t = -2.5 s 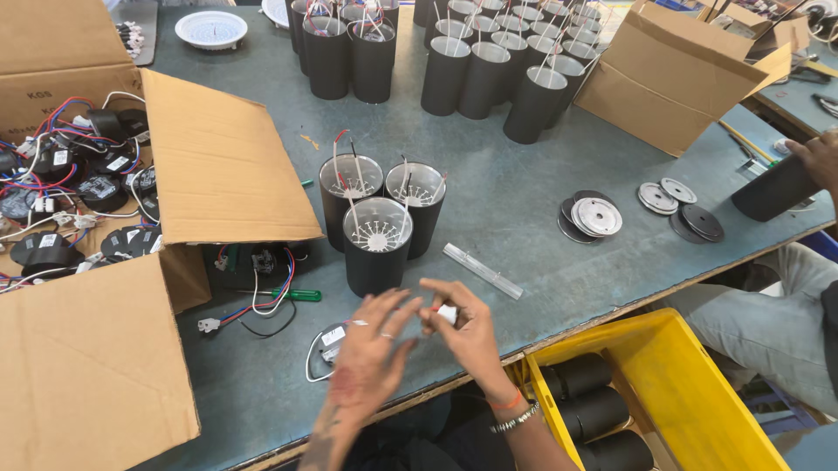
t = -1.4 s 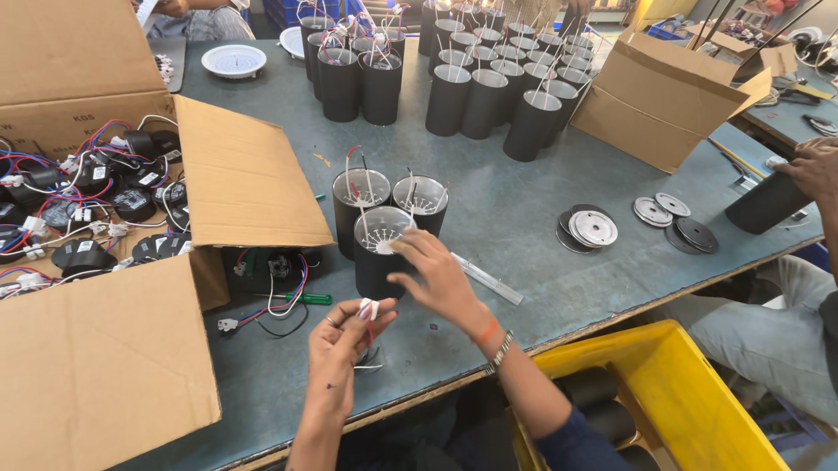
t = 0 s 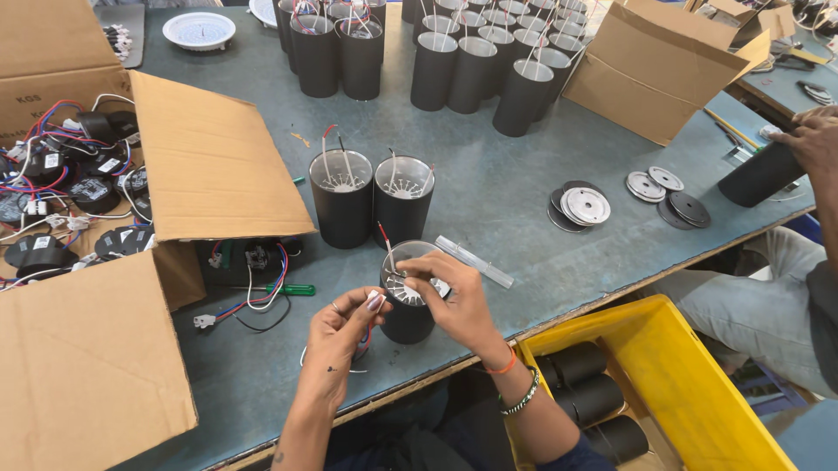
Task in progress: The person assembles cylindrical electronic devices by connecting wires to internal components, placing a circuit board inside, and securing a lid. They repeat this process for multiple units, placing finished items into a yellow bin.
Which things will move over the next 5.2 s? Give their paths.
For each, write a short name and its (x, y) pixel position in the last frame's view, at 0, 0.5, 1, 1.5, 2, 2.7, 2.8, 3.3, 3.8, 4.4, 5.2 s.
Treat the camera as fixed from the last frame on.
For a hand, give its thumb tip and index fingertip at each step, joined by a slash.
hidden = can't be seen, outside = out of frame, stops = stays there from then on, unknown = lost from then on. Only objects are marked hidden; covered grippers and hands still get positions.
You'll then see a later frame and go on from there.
black cylindrical housing: (411, 296) (442, 273) stops
round black driver module with wires: (348, 344) (354, 341) (357, 340) (356, 343) (354, 344) (345, 342) (340, 342) (342, 345) (340, 345) (339, 343) (384, 357)
left hand: (377, 302)/(385, 296) (380, 310)/(389, 302) (387, 319)/(391, 310) (383, 322)/(387, 319) (364, 315)/(381, 320) (356, 315)/(363, 317) (352, 313)/(360, 316) (345, 311)/(355, 318) (349, 313)/(361, 317) (315, 309)/(335, 298) (358, 358)/(384, 350)
right hand: (410, 282)/(403, 267) (408, 296)/(401, 284) (413, 300)/(405, 292) (404, 311)/(399, 303) (406, 279)/(402, 260) (385, 290)/(384, 285) (390, 298)/(387, 293) (388, 302)/(382, 292) (386, 306)/(379, 295) (405, 281)/(398, 269) (406, 405)/(420, 336)

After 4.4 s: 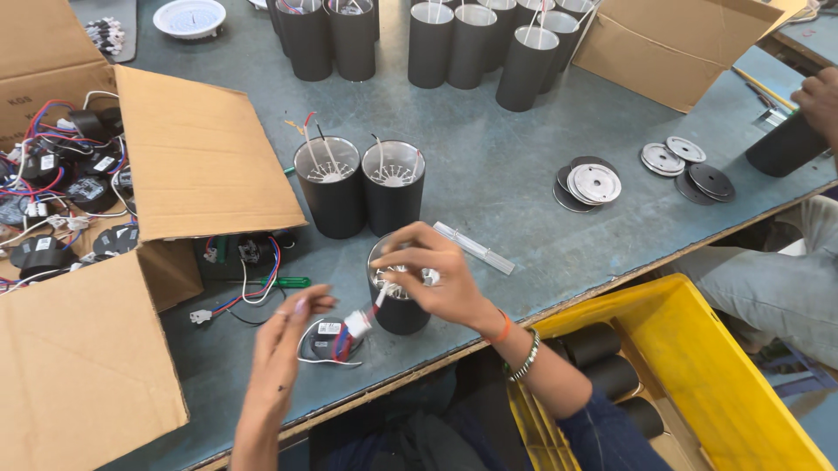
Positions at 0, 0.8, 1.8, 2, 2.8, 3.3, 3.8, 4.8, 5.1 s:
black cylindrical housing: (402, 288) (402, 288) (402, 288) (402, 288) (402, 288) (402, 288) (402, 288) (402, 288) (381, 284)
round black driver module with wires: (330, 340) (377, 352) (511, 311) (474, 303) (430, 326) (457, 330) (455, 277) (388, 265) (389, 265)
left hand: (303, 306)/(325, 294) (353, 353)/(381, 343) (418, 303)/(403, 268) (417, 314)/(399, 292) (447, 336)/(434, 303) (429, 347)/(423, 279) (409, 254)/(403, 237) (349, 278)/(367, 230) (405, 285)/(373, 206)
right hand: (391, 277)/(381, 266) (398, 403)/(410, 332) (534, 343)/(511, 279) (483, 333)/(486, 282) (632, 456)/(599, 365) (452, 364)/(473, 287) (481, 302)/(453, 243) (405, 276)/(396, 266) (411, 279)/(396, 263)

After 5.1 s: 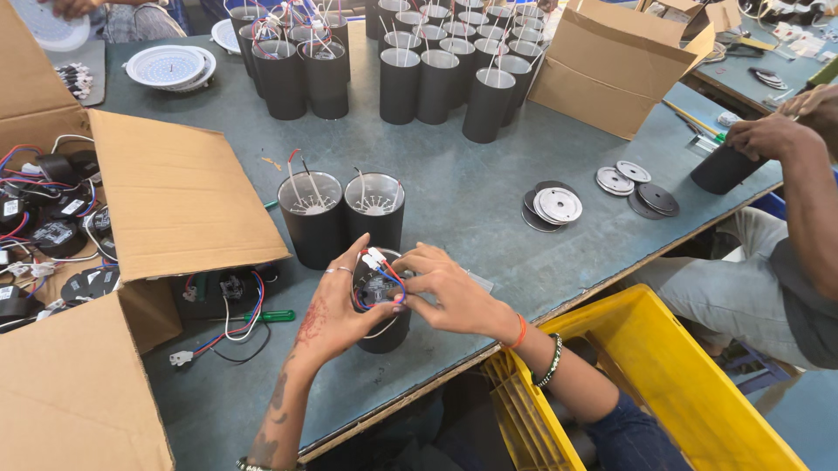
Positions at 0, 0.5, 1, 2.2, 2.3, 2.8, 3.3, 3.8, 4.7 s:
round black lid with silver underside: (558, 205) (558, 205) (558, 205) (558, 205) (558, 205) (558, 205) (558, 205) (544, 205) (512, 252)
left hand: (397, 307)/(363, 233) (356, 265)/(348, 231) (364, 282)/(367, 276) (399, 304)/(371, 289) (407, 306)/(373, 282) (321, 296)/(321, 273) (386, 289)/(394, 276) (359, 289)/(365, 268) (377, 293)/(378, 277)
right hand: (403, 301)/(388, 286) (393, 256)/(380, 245) (392, 267)/(384, 256) (397, 277)/(393, 272) (402, 279)/(392, 268) (410, 307)/(403, 298) (397, 305)/(392, 294) (529, 218)/(541, 184) (504, 275)/(503, 236)

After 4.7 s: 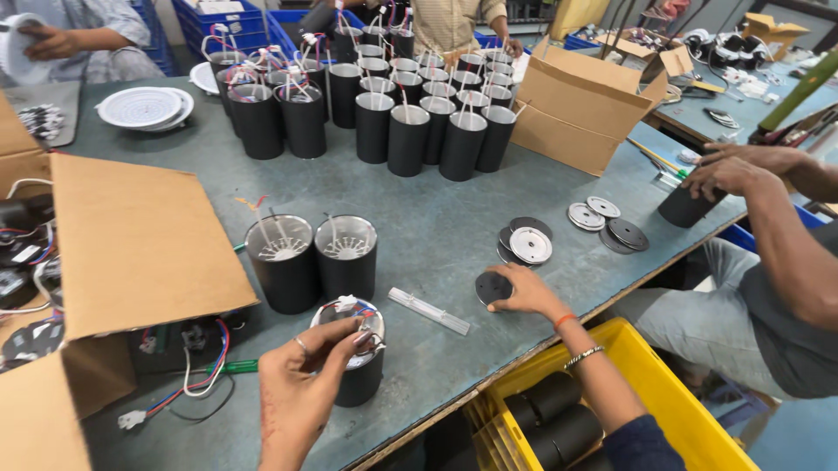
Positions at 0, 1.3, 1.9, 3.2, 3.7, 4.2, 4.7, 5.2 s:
round black lid with silver underside: (494, 288) (385, 360) (365, 360) (359, 357) (360, 348) (368, 323) (367, 324) (348, 351)
left hand: (356, 339)/(357, 321) (374, 350)/(351, 330) (368, 358)/(341, 333) (340, 338)/(338, 324) (327, 329)/(338, 313) (349, 350)/(339, 320) (339, 325)/(346, 311) (322, 352)/(300, 305)
right hand: (487, 310)/(485, 270) (424, 363)/(360, 312) (396, 391)/(357, 287) (391, 372)/(340, 308) (391, 368)/(343, 307) (388, 346)/(356, 288) (385, 349)/(354, 287) (378, 369)/(329, 311)

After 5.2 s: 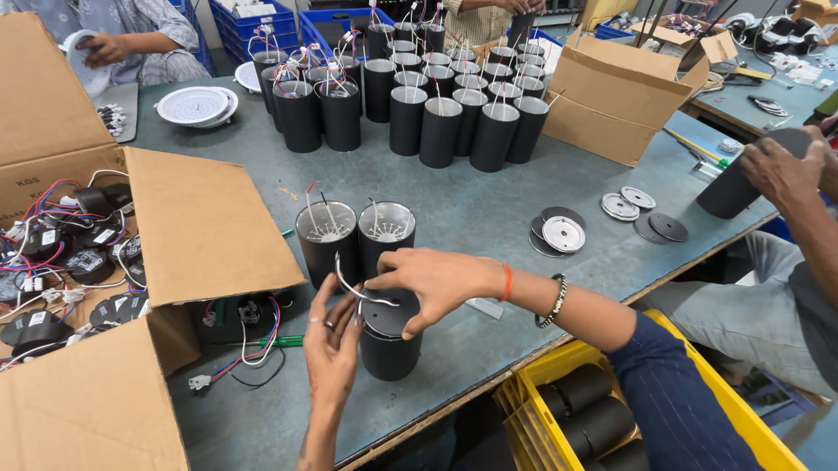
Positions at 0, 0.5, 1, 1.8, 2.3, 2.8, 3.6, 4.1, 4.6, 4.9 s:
round black lid with silver underside: (390, 311) (386, 299) (393, 302) (398, 333) (395, 336) (397, 332) (399, 330) (399, 328) (403, 329) (396, 325)
flat silvery bar tool: (477, 304) (477, 304) (477, 304) (477, 304) (477, 304) hidden hidden hidden hidden (455, 280)
left hand: (361, 322)/(340, 279) (403, 349)/(352, 303) (403, 348)/(380, 310) (429, 374)/(365, 325) (428, 373)/(366, 325) (429, 372)/(365, 322) (432, 371)/(367, 322) (432, 370)/(367, 321) (430, 369)/(366, 320) (386, 355)/(354, 312)
right hand: (413, 337)/(368, 284) (404, 328)/(362, 278) (412, 333)/(368, 282) (439, 347)/(362, 327) (434, 351)/(360, 324) (412, 360)/(385, 303) (410, 362)/(397, 301) (412, 361)/(403, 297) (394, 314)/(420, 290) (464, 294)/(477, 279)

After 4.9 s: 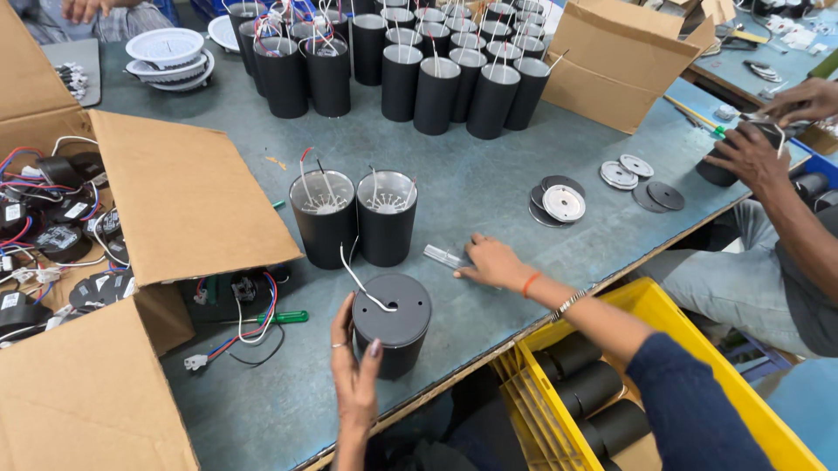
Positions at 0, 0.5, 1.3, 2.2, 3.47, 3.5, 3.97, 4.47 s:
flat silvery bar tool: (452, 262) (409, 247) (362, 312) (357, 323) (395, 334) (395, 335) (386, 295) (415, 265)
left hand: (381, 340)/(347, 296) (408, 358)/(343, 305) (414, 354)/(354, 312) (415, 357)/(355, 309) (419, 363)/(358, 312) (419, 364)/(358, 312) (418, 363)/(358, 311) (417, 369)/(356, 317)
right hand: (459, 274)/(472, 259) (425, 270)/(411, 247) (383, 322)/(360, 291) (391, 327)/(401, 287) (413, 318)/(385, 293) (413, 318)/(386, 292) (384, 295)/(375, 291) (424, 268)/(408, 247)

